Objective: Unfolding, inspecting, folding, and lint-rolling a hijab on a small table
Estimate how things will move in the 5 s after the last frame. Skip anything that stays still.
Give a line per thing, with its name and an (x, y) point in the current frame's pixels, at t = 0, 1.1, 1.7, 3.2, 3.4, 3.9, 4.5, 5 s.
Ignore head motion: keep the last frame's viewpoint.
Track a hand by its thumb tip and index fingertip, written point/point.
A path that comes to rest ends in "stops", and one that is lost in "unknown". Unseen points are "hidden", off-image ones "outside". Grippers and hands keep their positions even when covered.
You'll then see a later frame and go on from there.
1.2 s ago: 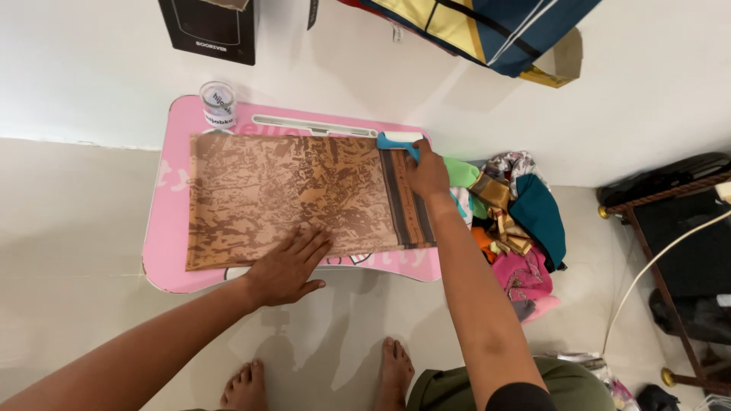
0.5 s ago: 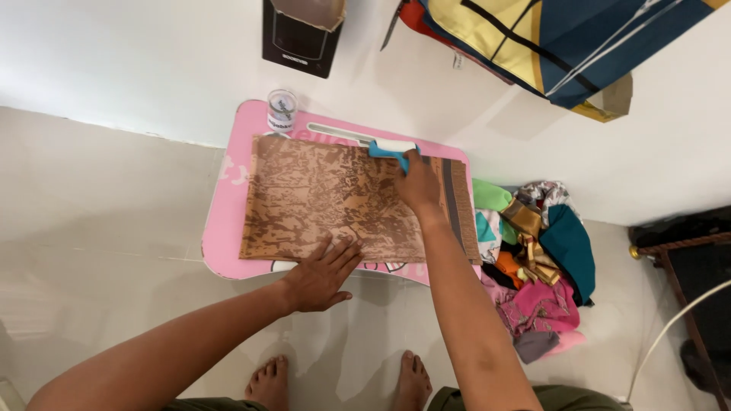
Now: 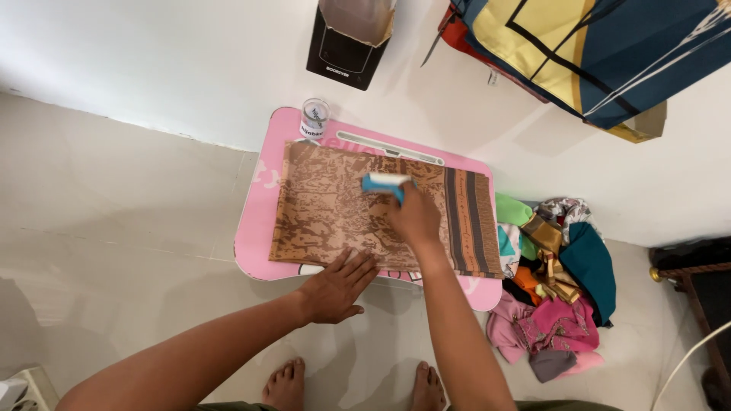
blue and white lint roller: (388, 186) (311, 231) (298, 201) (495, 271) (511, 274) (474, 182) (453, 260) (431, 165)
left hand: (363, 311)/(377, 270) (309, 319)/(331, 271) (308, 319)/(329, 273) (271, 292)/(277, 263) (274, 289)/(281, 258) (270, 278)/(284, 257) stops
right hand: (392, 203)/(397, 194) (312, 248)/(320, 232) (292, 224)/(304, 213) (522, 286)/(516, 272) (527, 293)/(532, 282) (479, 200)/(486, 198) (461, 279)/(467, 275) (430, 182)/(440, 183)

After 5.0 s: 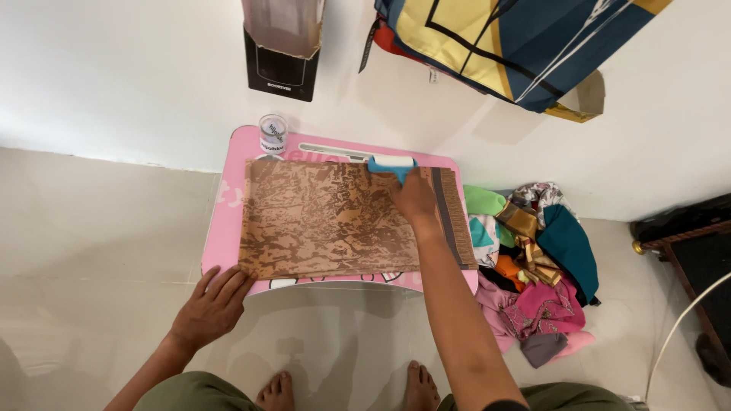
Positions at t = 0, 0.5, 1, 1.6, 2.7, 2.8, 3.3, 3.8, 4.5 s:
blue and white lint roller: (394, 167) (369, 244) (347, 212) (300, 177) (305, 243) (326, 243) (462, 245) (635, 104) (588, 105)
left hand: (236, 296)/(252, 277) (237, 298)/(252, 279) (241, 298)/(253, 280) (241, 299)/(253, 280) (242, 304)/(255, 279) (245, 305)/(255, 277) (255, 312)/(275, 269) (259, 273)/(262, 260) (266, 285)/(283, 247)
right hand: (395, 183)/(406, 184) (377, 260)/(381, 250) (348, 227)/(356, 215) (300, 195)/(310, 184) (330, 256)/(320, 238) (353, 252)/(341, 236) (488, 250)/(475, 235) (638, 144)/(648, 126) (499, 186)/(503, 163)

